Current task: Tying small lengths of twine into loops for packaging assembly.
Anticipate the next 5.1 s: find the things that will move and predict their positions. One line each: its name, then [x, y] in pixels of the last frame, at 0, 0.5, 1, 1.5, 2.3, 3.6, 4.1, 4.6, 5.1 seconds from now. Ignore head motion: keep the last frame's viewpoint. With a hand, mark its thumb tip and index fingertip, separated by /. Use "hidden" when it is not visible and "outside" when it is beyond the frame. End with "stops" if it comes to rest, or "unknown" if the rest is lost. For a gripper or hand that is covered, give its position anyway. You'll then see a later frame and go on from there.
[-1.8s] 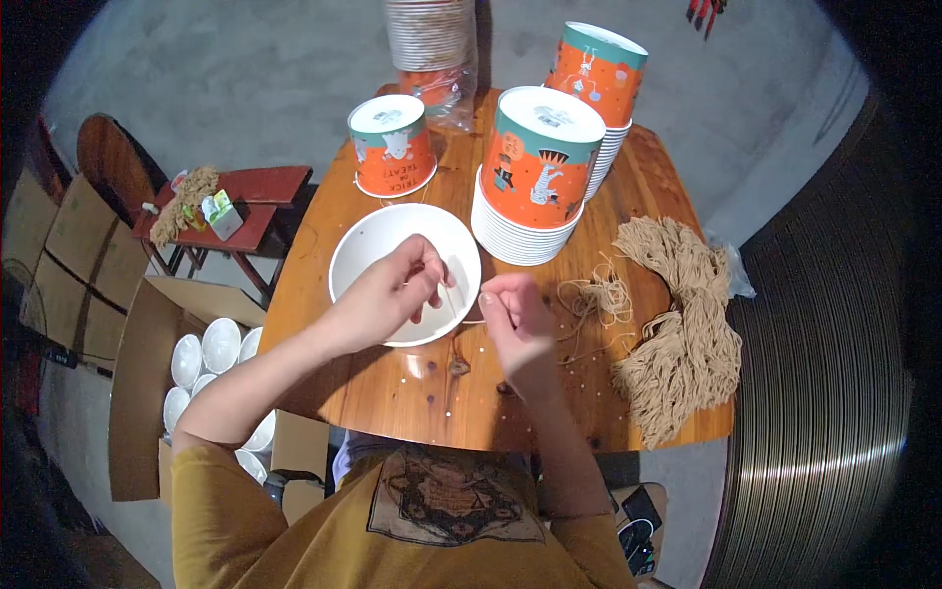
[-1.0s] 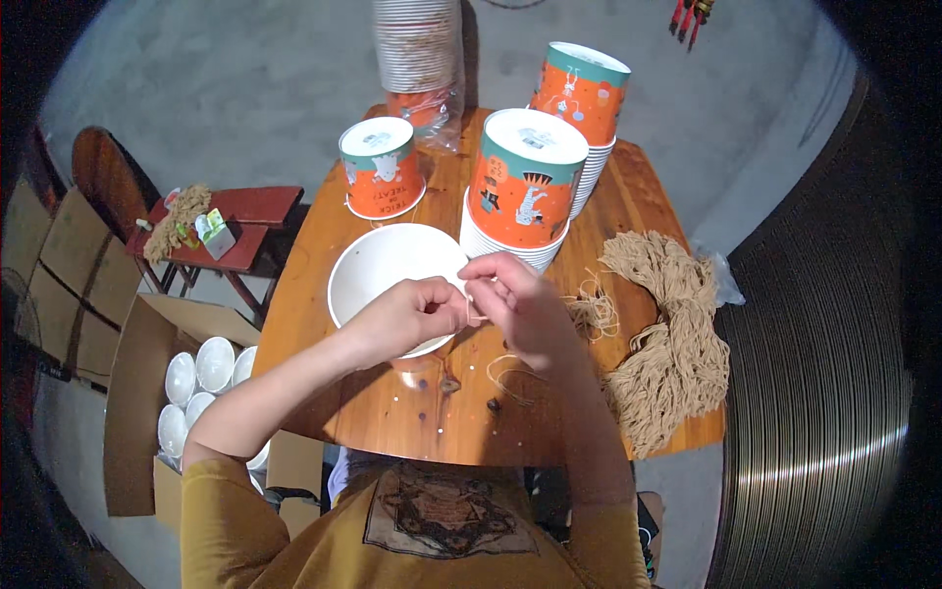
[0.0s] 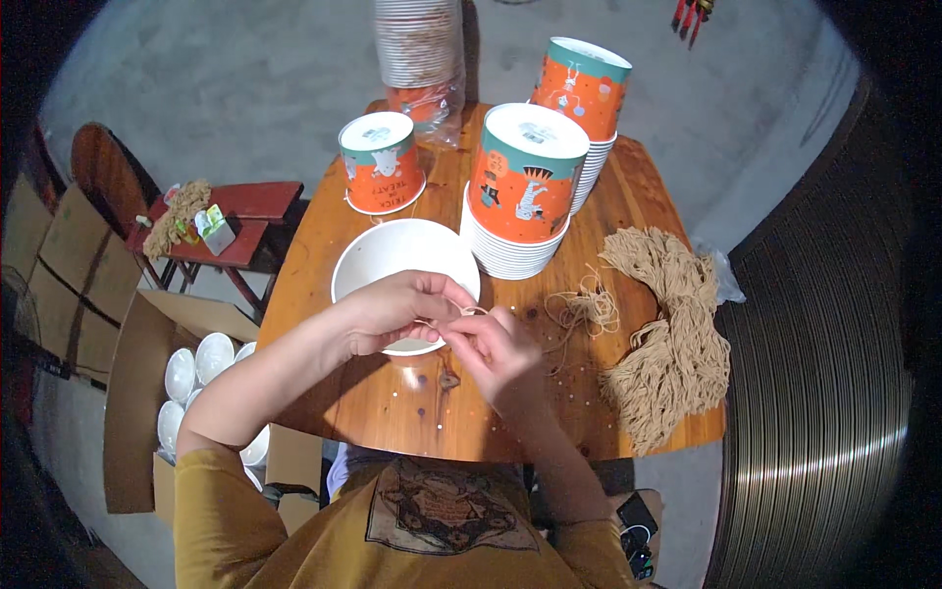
length of twine: [468, 312] [462, 307] [461, 310] [466, 311] [470, 310] [472, 316] [470, 317] [470, 318] [491, 332]
left hand: [457, 315]/[467, 308] [460, 321]/[468, 291] [456, 316]/[457, 308] [456, 316]/[453, 306] [465, 314]/[462, 279] [459, 324]/[465, 294] [450, 317]/[449, 312] [456, 307]/[449, 300] [429, 352]/[423, 334]
right hand: [455, 336]/[461, 328] [468, 322]/[478, 314] [466, 323]/[480, 316] [467, 325]/[481, 320] [488, 320]/[488, 312] [479, 319]/[486, 319] [475, 329]/[483, 319] [474, 328]/[485, 320] [514, 345]/[519, 330]

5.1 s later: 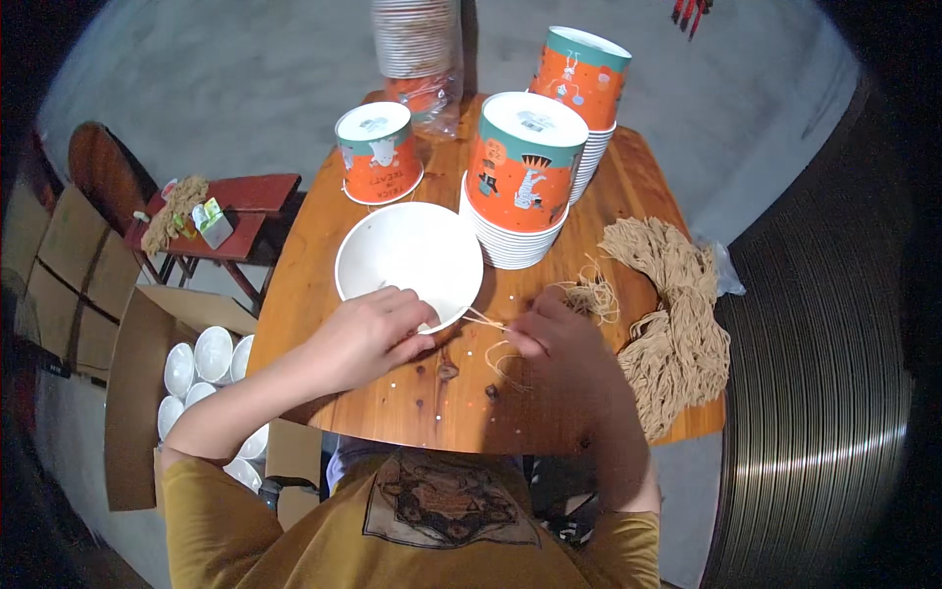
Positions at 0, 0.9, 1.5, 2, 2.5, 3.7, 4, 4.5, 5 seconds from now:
orange paper bucket with white interior: [409, 269] [443, 274] [444, 277] [393, 274] [386, 270] [392, 270] [386, 265] [374, 266] [375, 269]
length of twine: [490, 322] [428, 296] [422, 296] [479, 247] [472, 275] [456, 284] [456, 288] [436, 272] [433, 273]
left hand: [428, 342]/[421, 324] [405, 318]/[398, 313] [397, 346]/[402, 329] [321, 264]/[329, 256] [353, 253]/[369, 230] [448, 276]/[446, 271] [434, 315]/[418, 296] [396, 302]/[411, 275] [402, 310]/[416, 281]
right hand: [514, 335]/[519, 320] [446, 279]/[455, 280] [442, 274]/[449, 274] [582, 274]/[564, 258] [539, 291]/[531, 284] [467, 295]/[462, 290] [464, 313]/[471, 304] [437, 307]/[447, 302] [432, 305]/[444, 304]

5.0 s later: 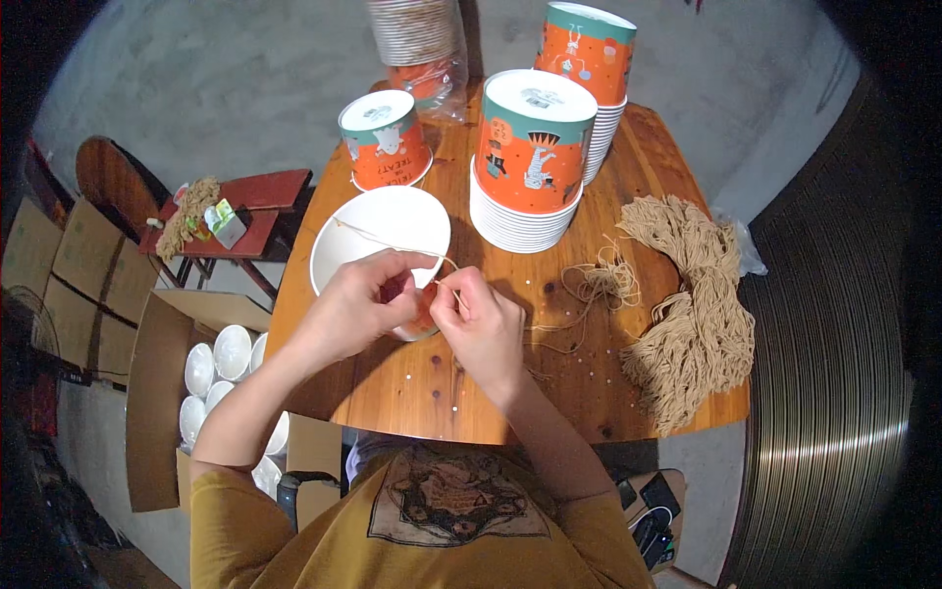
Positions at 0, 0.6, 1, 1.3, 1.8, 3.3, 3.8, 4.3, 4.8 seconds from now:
orange paper bucket with white interior: [381, 259] [391, 260] [392, 261] [389, 261] [397, 257] [411, 262] stops
length of twine: [442, 261] [457, 269] [443, 252] [438, 254] [444, 265] [464, 280] [474, 282] stops
left hand: [411, 300]/[425, 270] [442, 286]/[437, 283] [417, 268]/[411, 267] [432, 262]/[436, 246] [440, 269]/[438, 262] [464, 283]/[470, 276] [461, 291]/[465, 270] [455, 284]/[457, 276] [457, 285]/[455, 281]
right hand: [442, 293]/[454, 292] [454, 297]/[465, 295] [463, 287]/[472, 265] [447, 274]/[448, 266] [456, 275]/[456, 262] [472, 296]/[477, 282] [475, 291]/[486, 284] stops

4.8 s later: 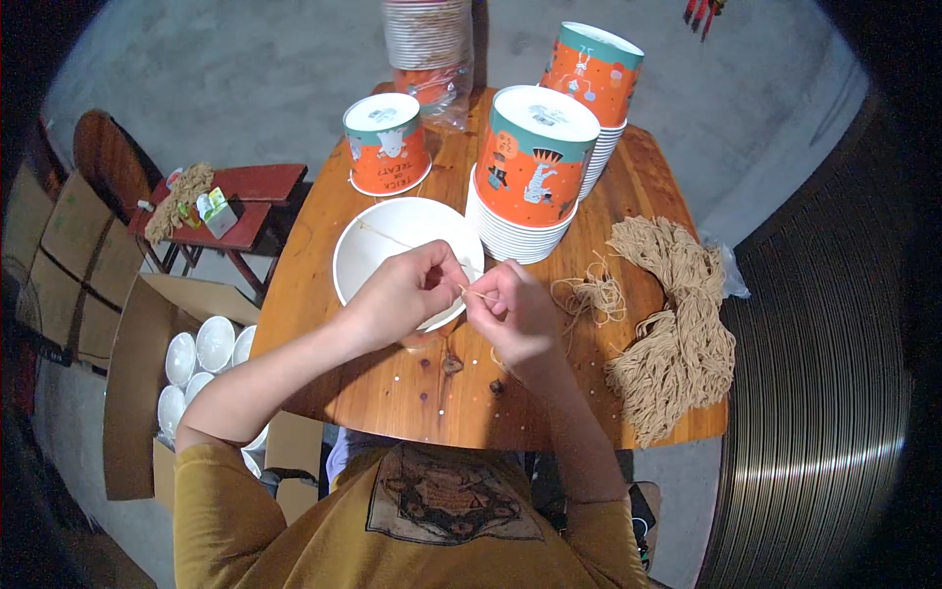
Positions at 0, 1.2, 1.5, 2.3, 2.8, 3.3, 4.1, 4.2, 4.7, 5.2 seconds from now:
length of twine: [469, 290] [469, 289] [476, 299] [471, 297] [468, 294] [471, 301] [470, 305] [470, 305] [463, 306] [463, 311]
left hand: [452, 291]/[450, 287] [465, 294]/[462, 260] [465, 296]/[466, 265] [465, 296]/[463, 269] [461, 295]/[460, 269] [461, 303]/[461, 279] [455, 298]/[449, 292] [456, 297]/[450, 291] [453, 288]/[447, 284] [447, 286]/[439, 280]
right hand: [471, 298]/[480, 295] [478, 301]/[476, 288] [486, 303]/[484, 291] [476, 301]/[483, 296] [474, 303]/[482, 288] [482, 298]/[483, 293] [466, 316]/[478, 300] [465, 315]/[479, 299] [471, 315]/[480, 311] [469, 326]/[476, 317]

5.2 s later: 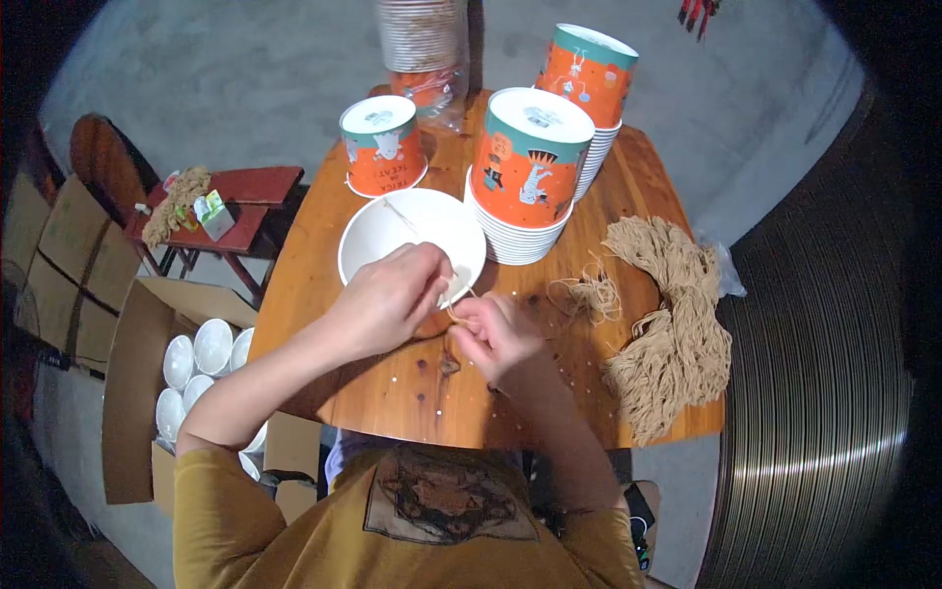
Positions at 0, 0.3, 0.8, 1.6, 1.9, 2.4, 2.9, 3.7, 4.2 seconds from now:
orange paper bucket with white interior: [412, 258] [415, 261] [423, 282] [423, 271] stops
length of twine: [458, 311] [463, 298] [449, 254] [434, 260] [432, 260] [438, 247] [445, 244] stops
left hand: [441, 286]/[433, 280] [403, 339]/[402, 320] [400, 308]/[383, 312] [385, 317]/[377, 308] [385, 310]/[377, 307] [388, 314]/[383, 312] stops
right hand: [464, 326]/[470, 317] [484, 289]/[472, 280] [413, 286]/[415, 281] [408, 302]/[403, 284] [404, 321]/[405, 304] [408, 305]/[411, 302] [421, 314]/[419, 301] [416, 308]/[412, 294] [438, 297]/[438, 296]

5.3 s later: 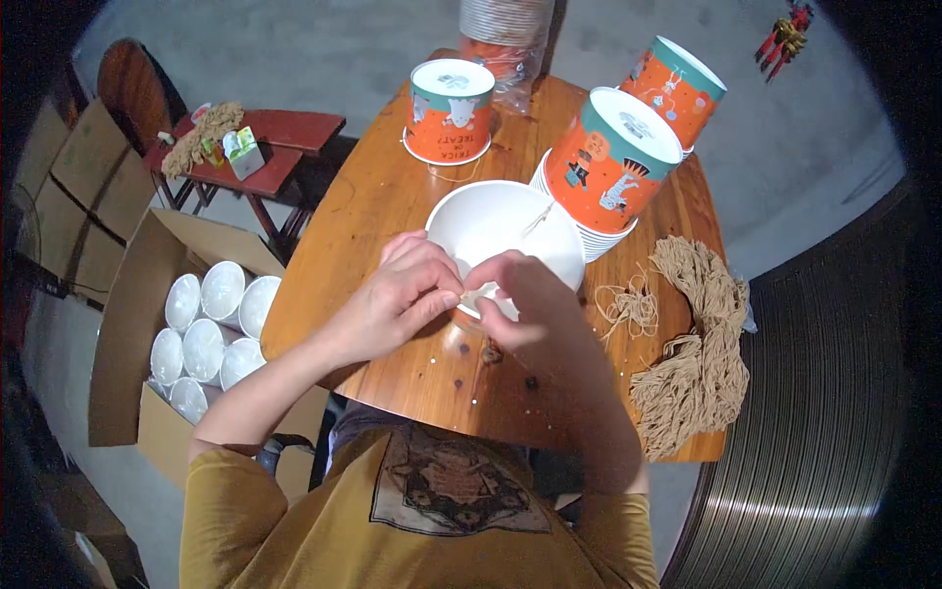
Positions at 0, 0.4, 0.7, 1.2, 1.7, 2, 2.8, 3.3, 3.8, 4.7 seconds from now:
orange paper bucket with white interior: [503, 252] [505, 250] [505, 252] [507, 250] [506, 250] [504, 249] [514, 253] [510, 250] [508, 250] [397, 249]
left hand: [459, 302]/[449, 299] [460, 300]/[448, 294] [457, 297]/[448, 293] [460, 295]/[450, 289] [460, 295]/[446, 291] [460, 294]/[446, 291] [456, 290]/[455, 286] [466, 286]/[455, 281] [459, 278]/[451, 275] [390, 165]/[414, 140]
right hand: [489, 302]/[485, 282] [479, 296]/[486, 289] [495, 293]/[497, 284] [478, 293]/[488, 280] [474, 295]/[486, 279] [486, 295]/[496, 276] [497, 281]/[483, 261] [486, 280]/[487, 273] [488, 272]/[491, 268] [483, 242]/[480, 230]

